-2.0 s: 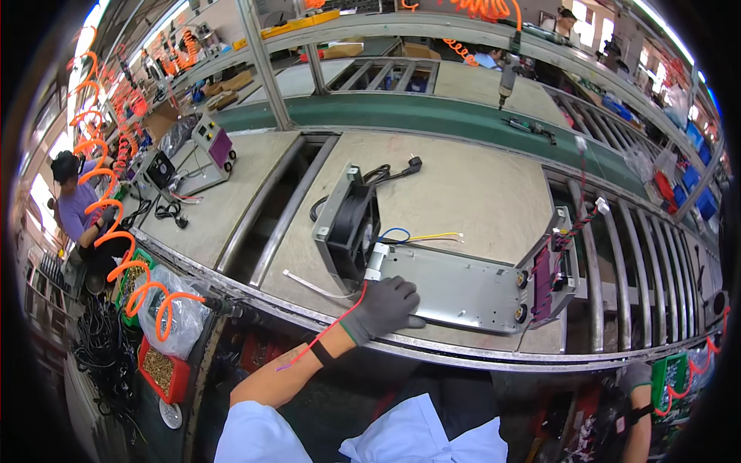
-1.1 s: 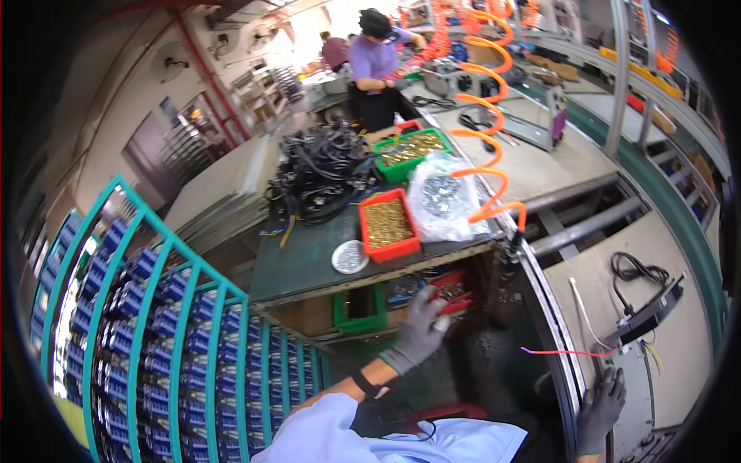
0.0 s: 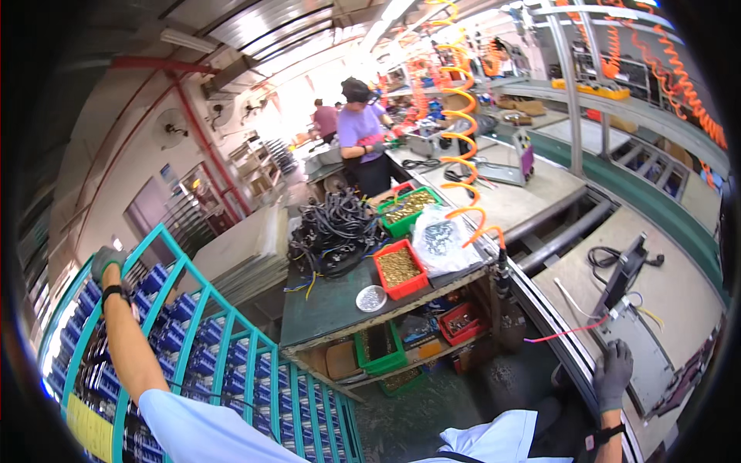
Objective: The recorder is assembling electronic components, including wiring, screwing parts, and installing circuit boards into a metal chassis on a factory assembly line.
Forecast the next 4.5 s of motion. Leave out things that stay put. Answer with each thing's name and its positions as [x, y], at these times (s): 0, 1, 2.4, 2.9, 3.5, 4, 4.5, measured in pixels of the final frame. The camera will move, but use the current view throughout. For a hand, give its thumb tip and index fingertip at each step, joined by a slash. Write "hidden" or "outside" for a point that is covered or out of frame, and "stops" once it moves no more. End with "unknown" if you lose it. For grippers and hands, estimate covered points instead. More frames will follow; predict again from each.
circuit board with blue capacitors: hidden [593, 325] [610, 364] [615, 366] [617, 365] [615, 368] [644, 351]
circuit board with blue capacitors: hidden [542, 384] [571, 409] [332, 296] [337, 307] stops
left hand: [118, 256]/[111, 257] [530, 403]/[544, 368] [563, 413]/[574, 386] [336, 300]/[324, 291] [557, 357]/[566, 348] [596, 360]/[605, 349] [597, 360]/[601, 357]
right hand: [605, 361]/[614, 344] [639, 361]/[657, 337] [597, 381]/[607, 353] [596, 381]/[620, 344] [588, 370]/[621, 358] [594, 390]/[606, 351] [635, 341]/[655, 331]

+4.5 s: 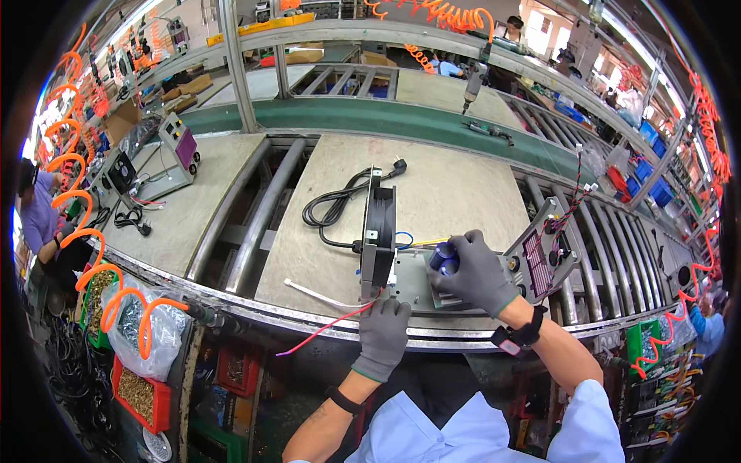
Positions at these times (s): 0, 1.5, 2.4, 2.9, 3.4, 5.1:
circuit board with blue capacitors: [454, 272] [438, 272] [453, 262] stops
pneumatic screwdriver on orange hose: [474, 86] [474, 86] [474, 86] [483, 83] [480, 86] [526, 276]
small round dish of screws: [157, 443] [157, 443] [157, 443] [157, 443] [157, 443] [262, 415]
left hand: [402, 315]/[404, 309] [399, 321]/[402, 313] [421, 309]/[410, 305] [420, 343]/[421, 318] [429, 339]/[425, 316] [281, 429]/[232, 410]
right hand: [435, 273]/[452, 245] [418, 270]/[433, 250] [466, 170]/[482, 162] [466, 93]/[472, 94] [470, 83]/[474, 90] [490, 288]/[495, 275]

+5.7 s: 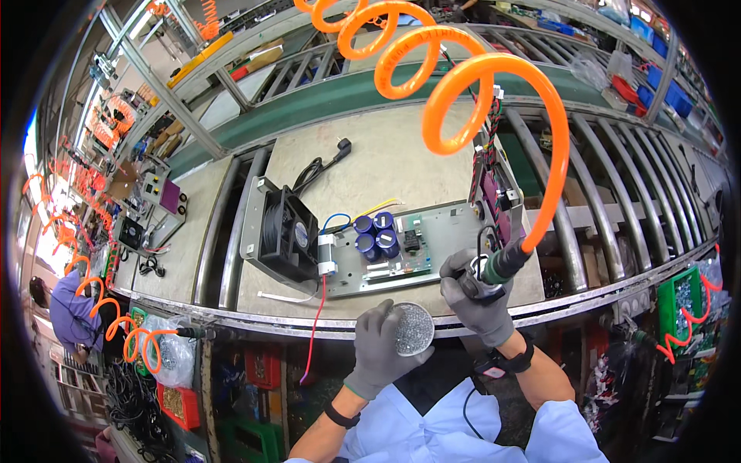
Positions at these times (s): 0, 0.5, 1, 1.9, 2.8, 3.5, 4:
pneumatic screwdriver on orange hose: [484, 275] [474, 285] [411, 280] [445, 214] [410, 274] [384, 265] [321, 236]
left hand: [427, 343]/[402, 307] [429, 335]/[408, 300] [436, 337]/[418, 303] [437, 339]/[413, 302] [437, 336]/[409, 304] [438, 337]/[410, 301] [439, 338]/[415, 298]
right hand: [446, 284]/[449, 266] [442, 285]/[446, 265] [404, 285]/[406, 262] [431, 222]/[437, 201] [406, 281]/[409, 256] [392, 273]/[390, 253] [335, 242]/[334, 226]

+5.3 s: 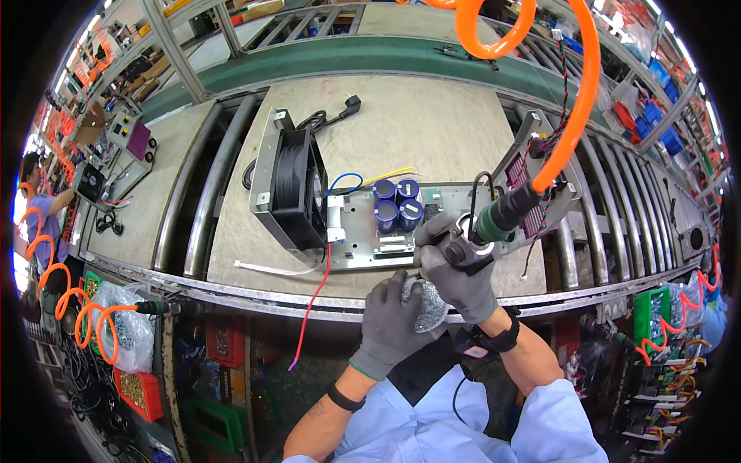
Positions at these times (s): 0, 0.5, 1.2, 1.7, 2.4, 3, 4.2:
pneumatic screwdriver on orange hose: [472, 241] [506, 124] [481, 121] [504, 139] [497, 243] [485, 227] [385, 91]
right hand: [425, 255]/[427, 232] [463, 124]/[470, 111] [447, 122]/[455, 110] [456, 142]/[463, 136] [437, 253]/[445, 230] [425, 235]/[429, 215] [352, 110]/[356, 102]

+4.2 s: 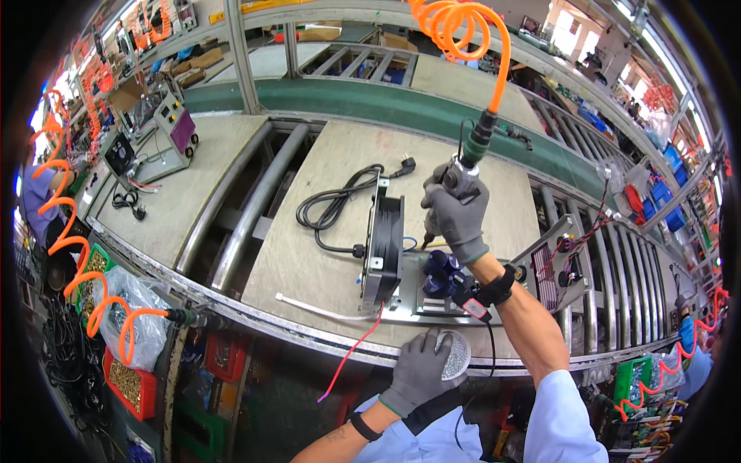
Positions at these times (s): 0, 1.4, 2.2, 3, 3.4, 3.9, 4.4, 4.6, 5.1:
pneumatic screwdriver on orange hose: [462, 176] [494, 82] stops
small round dish of screws: [450, 354] [445, 357] [158, 443] [146, 430] stops
black wire: hidden hidden [421, 229] [418, 262] [428, 309] [438, 320] [416, 277] [415, 274] [412, 262]
yellow wire: [448, 251] [448, 251] [448, 251] [448, 251] [444, 282] [449, 268] [453, 255] stops
left hand: [460, 374]/[449, 338] [458, 377]/[444, 335] [168, 437]/[141, 443] [368, 355]/[371, 333] [426, 274]/[431, 268] [427, 277]/[413, 261] [431, 304]/[428, 317] [430, 304]/[428, 313] [424, 306]/[435, 286]
right hand: [430, 184]/[434, 179] [404, 168]/[409, 173] [435, 229]/[438, 221] [429, 283]/[439, 292] [432, 327]/[439, 337] [448, 332]/[440, 344] [435, 342]/[440, 352] [431, 342]/[434, 354] [451, 304]/[452, 304]

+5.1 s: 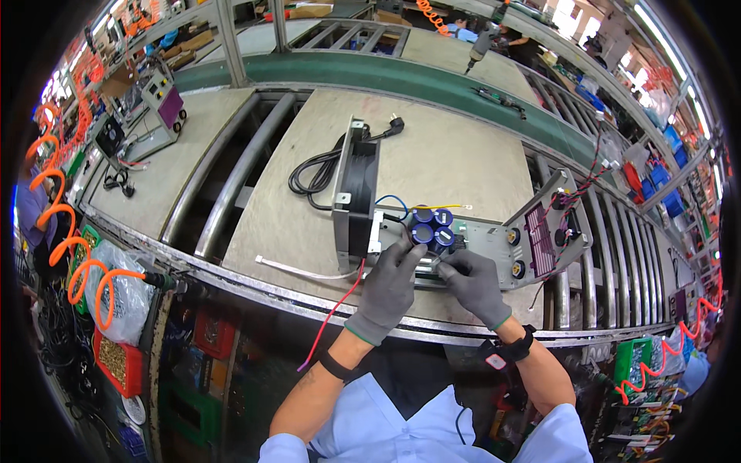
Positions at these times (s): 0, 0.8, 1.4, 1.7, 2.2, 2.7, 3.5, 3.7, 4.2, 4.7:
white wire: [303, 273] [303, 273] [303, 273] [323, 285] [429, 285] [431, 231] [435, 226] [432, 229] [447, 242] [447, 242]
black wire: [396, 220] [407, 234] [395, 221] [395, 221] [395, 221] [395, 221] [395, 221] [395, 221] hidden hidden
yellow wire: [442, 207] [442, 207] [442, 207] [442, 207] [442, 207] [442, 207] [442, 207] [442, 207] [442, 207] [422, 196]
blue wire: [393, 198] [393, 198] [393, 198] [393, 198] [393, 198] [393, 198] [393, 198] [393, 198] [393, 198] [385, 224]
left hand: [410, 268]/[421, 245] [412, 269]/[416, 245] [344, 290]/[347, 265] [302, 291]/[298, 292] [434, 291]/[429, 296] [411, 250]/[400, 225] [398, 257]/[398, 234] [397, 261]/[399, 246] [401, 255]/[406, 224] [397, 250]/[387, 243]
right hand: [439, 266]/[441, 267] [442, 266]/[448, 268] [436, 267]/[441, 267] [455, 271]/[450, 267] [444, 348]/[441, 348] [449, 264]/[445, 260] [448, 271]/[444, 257] [454, 284]/[446, 259] [452, 231]/[458, 210] [429, 190]/[425, 183]

